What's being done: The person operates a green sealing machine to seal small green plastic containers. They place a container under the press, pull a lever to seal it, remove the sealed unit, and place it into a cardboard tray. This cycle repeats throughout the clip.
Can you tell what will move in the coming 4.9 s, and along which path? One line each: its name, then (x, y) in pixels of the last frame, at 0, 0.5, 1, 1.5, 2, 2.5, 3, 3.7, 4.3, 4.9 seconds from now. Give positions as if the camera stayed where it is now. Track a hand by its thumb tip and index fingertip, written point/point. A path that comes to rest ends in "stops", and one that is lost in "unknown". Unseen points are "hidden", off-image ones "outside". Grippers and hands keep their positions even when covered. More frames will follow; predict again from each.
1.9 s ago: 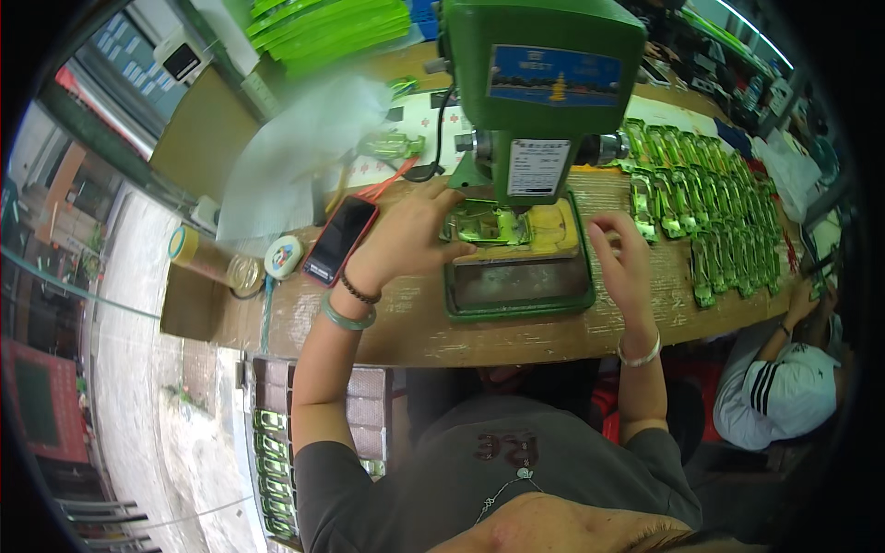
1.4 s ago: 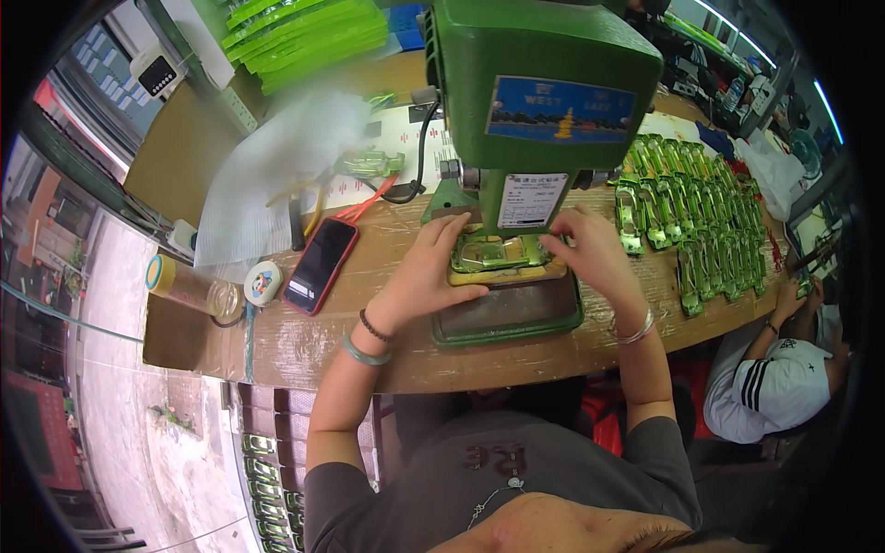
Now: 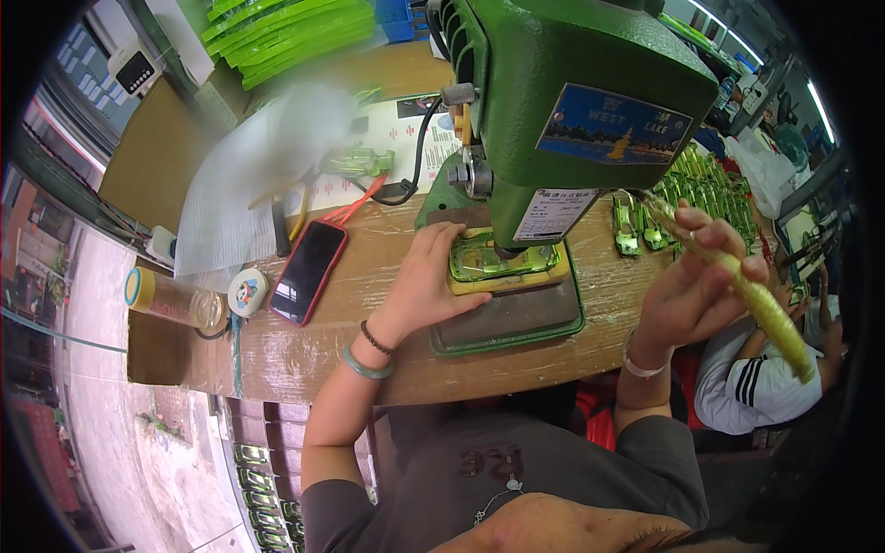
green toy car shell: (503, 257) (514, 255) (512, 255) (516, 255) (513, 250) (650, 272) (660, 274) (693, 279) hidden hidden
yellow-wrapped press lever: (740, 281) (769, 167) (759, 213) (712, 34) hidden hidden hidden hidden hidden hidden
yellow jig block: (512, 271) (520, 268) (519, 268) (520, 267) (511, 265) (503, 251) (496, 248) (497, 250) (523, 237) (523, 237)
left hand: (480, 297)/(461, 226) (491, 295)/(476, 225) (490, 295)/(474, 223) (492, 293)/(475, 222) (481, 289)/(465, 223) (465, 285)/(452, 215) (463, 285)/(445, 217) (467, 289)/(446, 220) (297, 449)/(295, 450) (263, 464)/(259, 463)
right hand: (731, 272)/(744, 245) (744, 161)/(743, 128) (746, 218)/(753, 183) (687, 86)/(682, 54) (553, 231)/(566, 230) (674, 286)/(679, 272) (642, 277)/(670, 260) (676, 285)/(698, 269) (690, 255)/(697, 241) (632, 316)/(628, 300)

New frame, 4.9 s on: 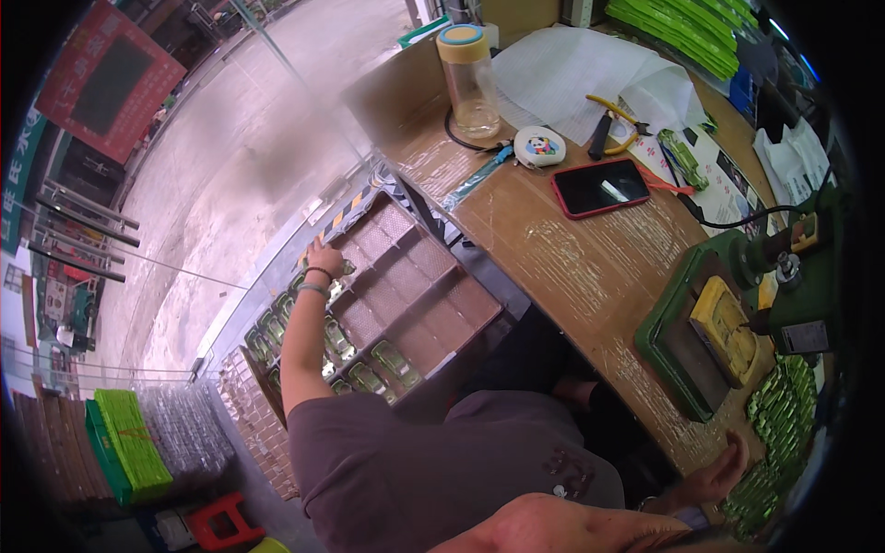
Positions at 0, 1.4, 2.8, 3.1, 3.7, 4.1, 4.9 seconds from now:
green toy car shell: (339, 267) (741, 333) (747, 333) (747, 335) (741, 328) stops
yellow jig block: (725, 329) (705, 330) (711, 345) (712, 348) (706, 340) stops
left hand: (340, 271)/(337, 267) (700, 321)/(723, 281) (689, 342)/(724, 286) (691, 343)/(725, 287) (683, 334)/(719, 283) stops
right hand: (731, 445)/(737, 433) (739, 341)/(745, 346) unknown

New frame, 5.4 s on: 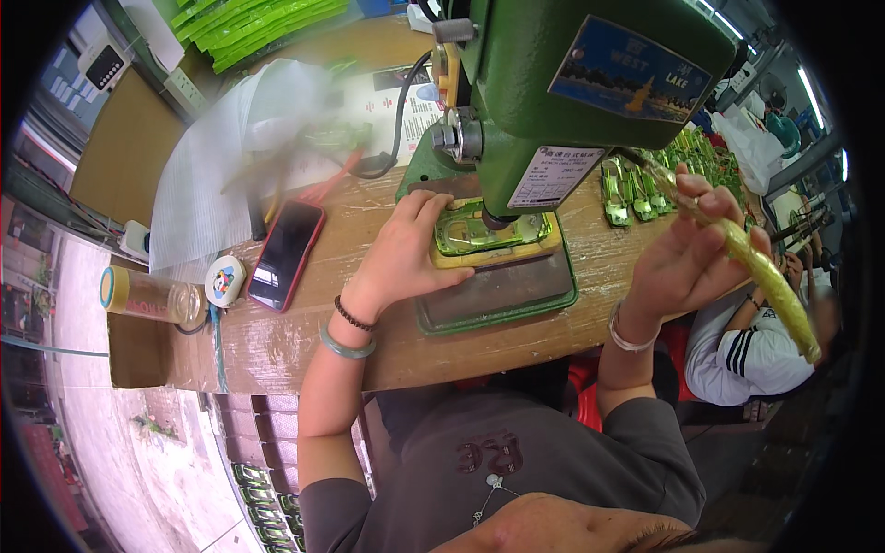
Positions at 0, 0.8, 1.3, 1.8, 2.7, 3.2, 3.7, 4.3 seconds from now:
green toy car shell: (489, 228) (512, 231) (636, 237) (668, 245) hidden hidden hidden (690, 260)
green toy car shell: hidden hidden hidden hidden (252, 466) (269, 429) (471, 337) (439, 228)
yellow jig block: (498, 242) (488, 244) (480, 224) stops
left hand: (462, 272)/(448, 197) (447, 269)/(435, 201) (427, 262)/(420, 189) (428, 268)/(406, 188) (255, 451)/(257, 451) (247, 442)/(252, 424) (452, 405)/(411, 340) (412, 259)/(395, 202)
right hand: (728, 236)/(760, 213) (537, 199)/(546, 204) (639, 228)/(644, 210) (665, 262)/(673, 255) (629, 227)/(630, 211) (439, 387)/(423, 366) (505, 306)/(492, 284) (569, 241)/(564, 231)

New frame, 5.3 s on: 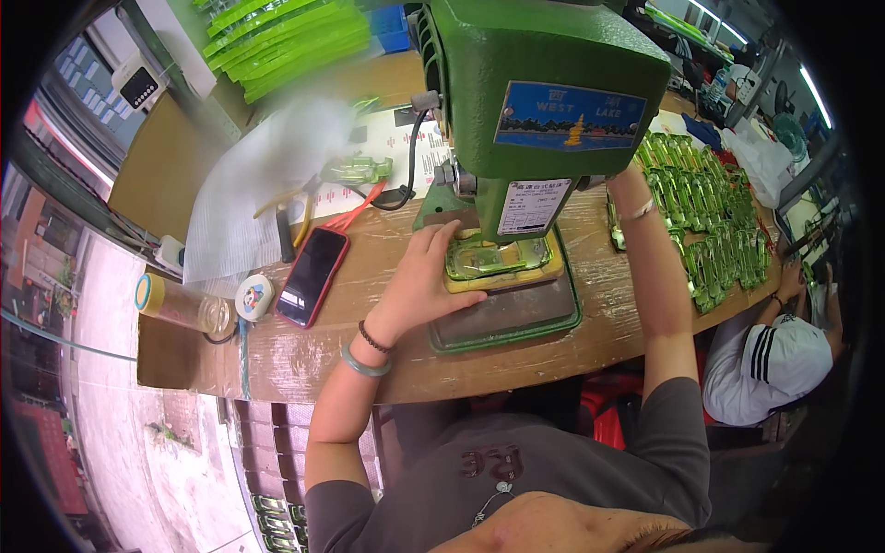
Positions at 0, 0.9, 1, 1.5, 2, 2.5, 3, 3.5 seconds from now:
green toy car shell: (498, 256) (497, 256) (496, 257) (507, 252) (507, 252) (507, 252) (510, 253) (631, 261)
yellow-wrapped press lever: hidden (720, 260) (726, 256) (733, 110) (750, 162) (649, 18) hidden hidden
yellow jig block: (506, 268) (507, 270) (506, 271) (514, 266) (513, 265) (513, 264) (511, 265) (496, 252)
right hand: (566, 113)/(554, 110) (716, 246)/(751, 217) (709, 244)/(744, 212) (701, 117)/(714, 78) (712, 169)/(738, 132) (640, 69)/(644, 35) (561, 227)/(568, 227) (653, 276)/(658, 259)

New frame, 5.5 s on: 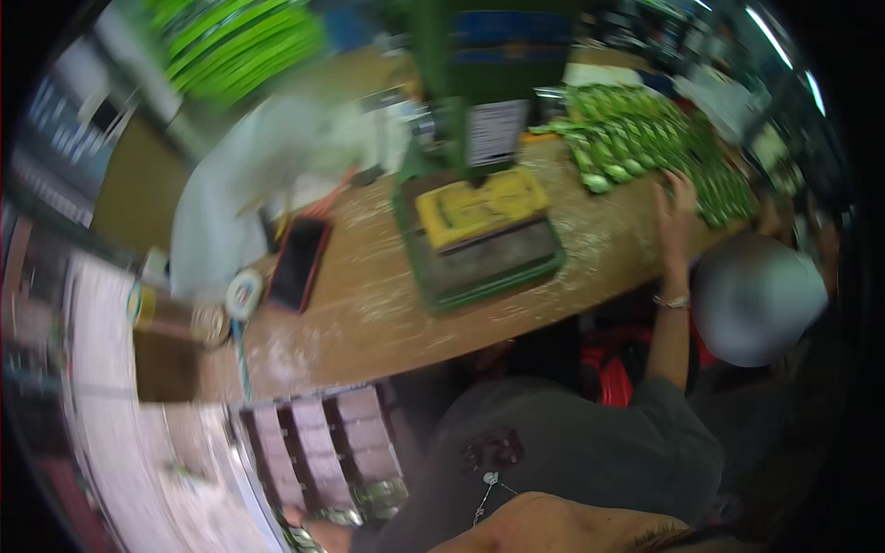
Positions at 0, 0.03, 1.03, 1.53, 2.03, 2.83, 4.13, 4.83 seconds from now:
green toy car shell: (295, 529) (297, 527) (462, 308) (429, 220) (494, 214) (509, 215) (496, 222) (495, 222)
yellow-wrapped press lever: hidden hidden hidden hidden hidden outside (713, 91) (707, 179)
yellow jig block: (481, 207) (481, 207) (481, 207) (481, 207) (505, 221) (514, 222) (501, 227) (501, 227)
left hand: (248, 464)/(250, 463) (241, 461)/(242, 458) (447, 353)/(426, 293) (409, 252)/(387, 206) (491, 241)/(468, 184) (489, 250)/(465, 181) (469, 253)/(454, 190) (470, 254)/(453, 193)
right hand: (667, 193)/(679, 180) (655, 188)/(666, 172) (491, 296)/(474, 274) (558, 223)/(549, 217) (540, 192)/(552, 186) outside (702, 95)/(705, 63) (689, 181)/(727, 154)

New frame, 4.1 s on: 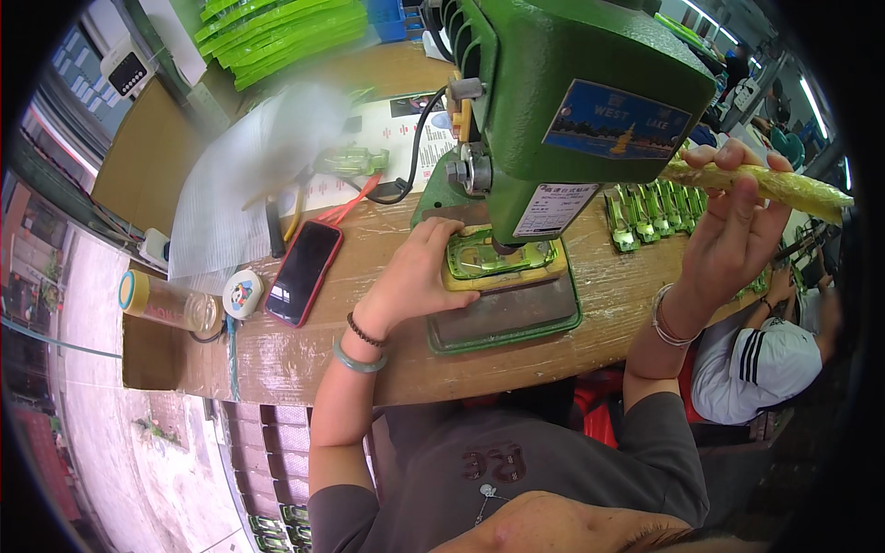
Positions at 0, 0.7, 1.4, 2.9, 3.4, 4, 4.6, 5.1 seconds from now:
green toy car shell: (501, 256) (499, 256) (478, 248) hidden hidden hidden (701, 273) (701, 273)
green toy car shell: hidden hidden hidden hidden (271, 518) (297, 421) (493, 332) (423, 284)
yellow-wrapped press lever: (763, 182) (732, 273) hidden hidden hidden hidden hidden hidden
yellow jig block: (506, 270) (506, 270) (501, 261) (497, 250) stops
left hand: (470, 295)/(461, 225) (470, 296)/(459, 228) (459, 293)/(451, 229) (280, 425)/(272, 423) (277, 498)/(278, 504) (285, 440)/(292, 417) (474, 389)/(448, 344) (407, 319)/(385, 265)
right hand: (752, 185)/(761, 148) (714, 271)/(759, 251) (569, 199)/(564, 196) (669, 296)/(674, 291) (667, 272)/(668, 267) (470, 385)/(465, 354) (534, 318)/(520, 307) (574, 290)/(564, 275)

